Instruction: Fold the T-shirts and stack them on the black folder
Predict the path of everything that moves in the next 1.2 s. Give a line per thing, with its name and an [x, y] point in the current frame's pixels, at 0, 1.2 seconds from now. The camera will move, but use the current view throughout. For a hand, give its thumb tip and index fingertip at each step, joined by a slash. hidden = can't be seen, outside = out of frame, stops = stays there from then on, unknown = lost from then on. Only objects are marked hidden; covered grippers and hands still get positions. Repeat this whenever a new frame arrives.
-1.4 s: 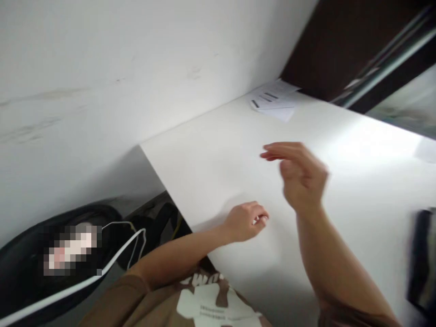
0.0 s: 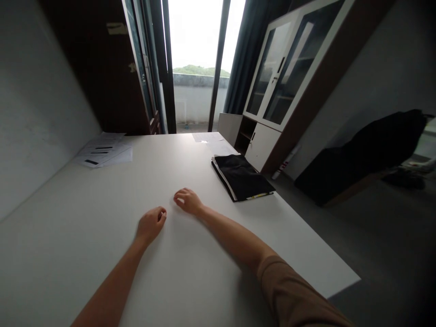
plain black T-shirt: [242, 176] [126, 246]
left hand: [164, 213]/[165, 215] [115, 195]/[119, 193]
right hand: [177, 198]/[176, 199] [160, 245]/[157, 247]

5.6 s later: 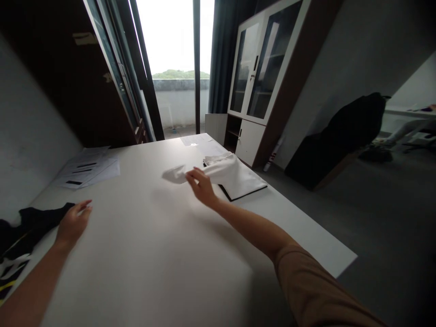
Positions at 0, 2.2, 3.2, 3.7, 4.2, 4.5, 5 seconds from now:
white T-shirt: [215, 170] [33, 237] [33, 237] [33, 237] [33, 237] hidden hidden
white T-shirt: [244, 187] [175, 224] [42, 305] outside stops
black T-shirt with pink lettering: [227, 194] [227, 194] [235, 175] [235, 174] [130, 264] [134, 276] [114, 289]
left hand: [87, 207]/[89, 202] [79, 234]/[81, 233] [70, 242]/[71, 235] unknown
right hand: [189, 177]/[186, 181] [158, 313]/[154, 317] [215, 177]/[218, 172] [215, 157]/[213, 157] [152, 321]/[142, 318] [170, 219]/[170, 222] [185, 198]/[184, 202]

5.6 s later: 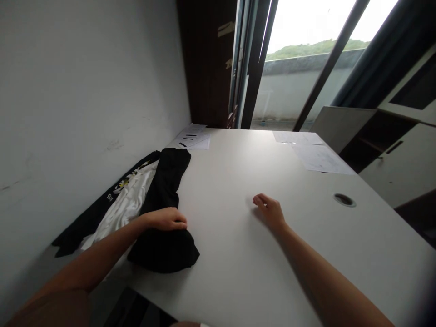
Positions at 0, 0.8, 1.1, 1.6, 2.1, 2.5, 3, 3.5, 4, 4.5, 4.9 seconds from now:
black T-shirt with pink lettering: [166, 207] [151, 209] [156, 201] [154, 194] [144, 205] [140, 204] stops
left hand: [184, 224]/[183, 226] [201, 222]/[207, 220] [200, 177]/[196, 172] [184, 169]/[183, 168] [145, 260]/[131, 266] [190, 218]/[190, 221] [219, 207]/[221, 204] [220, 210]/[225, 199] [217, 211]/[222, 202] [219, 212]/[224, 199] [223, 223]/[225, 205]
right hand: [255, 199]/[254, 203] [253, 200]/[251, 204] [254, 201]/[252, 205] [252, 200]/[251, 205] [251, 201]/[250, 205] [252, 202]/[250, 206] [245, 208]/[243, 209] [241, 219]/[241, 200] [242, 221]/[239, 203] [238, 225]/[237, 204] [235, 230]/[235, 210]

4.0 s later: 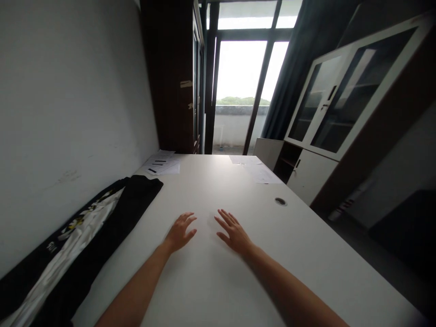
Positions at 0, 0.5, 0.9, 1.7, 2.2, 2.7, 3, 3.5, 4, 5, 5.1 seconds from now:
black T-shirt with pink lettering: [102, 241] [102, 241] [102, 241] [102, 241] [102, 241] [102, 241] [102, 241] [106, 228] [109, 238] [177, 243] [177, 245]
left hand: [195, 230]/[198, 220] [197, 231]/[200, 216] [201, 241]/[201, 223] unknown
right hand: [217, 234]/[213, 218] [215, 238]/[212, 218] [213, 245]/[210, 226] [214, 243]/[210, 226] unknown

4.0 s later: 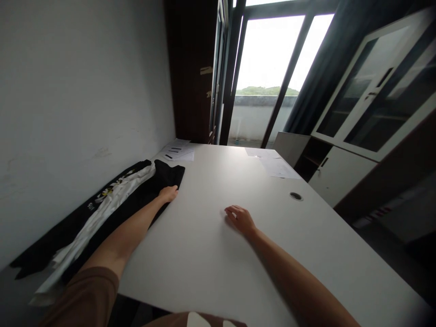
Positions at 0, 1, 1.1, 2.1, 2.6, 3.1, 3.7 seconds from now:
black T-shirt with pink lettering: [133, 207] [188, 218] [189, 220] [189, 226] [191, 226] [193, 227] [194, 209]
left hand: [179, 194]/[177, 191] [203, 191]/[200, 191] [205, 191]/[202, 190] [217, 199]/[214, 197] [215, 187]/[217, 190] [210, 181]/[213, 183] [167, 166]/[170, 167]
right hand: [227, 211]/[224, 213] [231, 203]/[227, 203] [231, 202]/[228, 202] [225, 198]/[222, 194] [217, 200]/[219, 190] [228, 193]/[229, 198] [258, 185]/[256, 187]

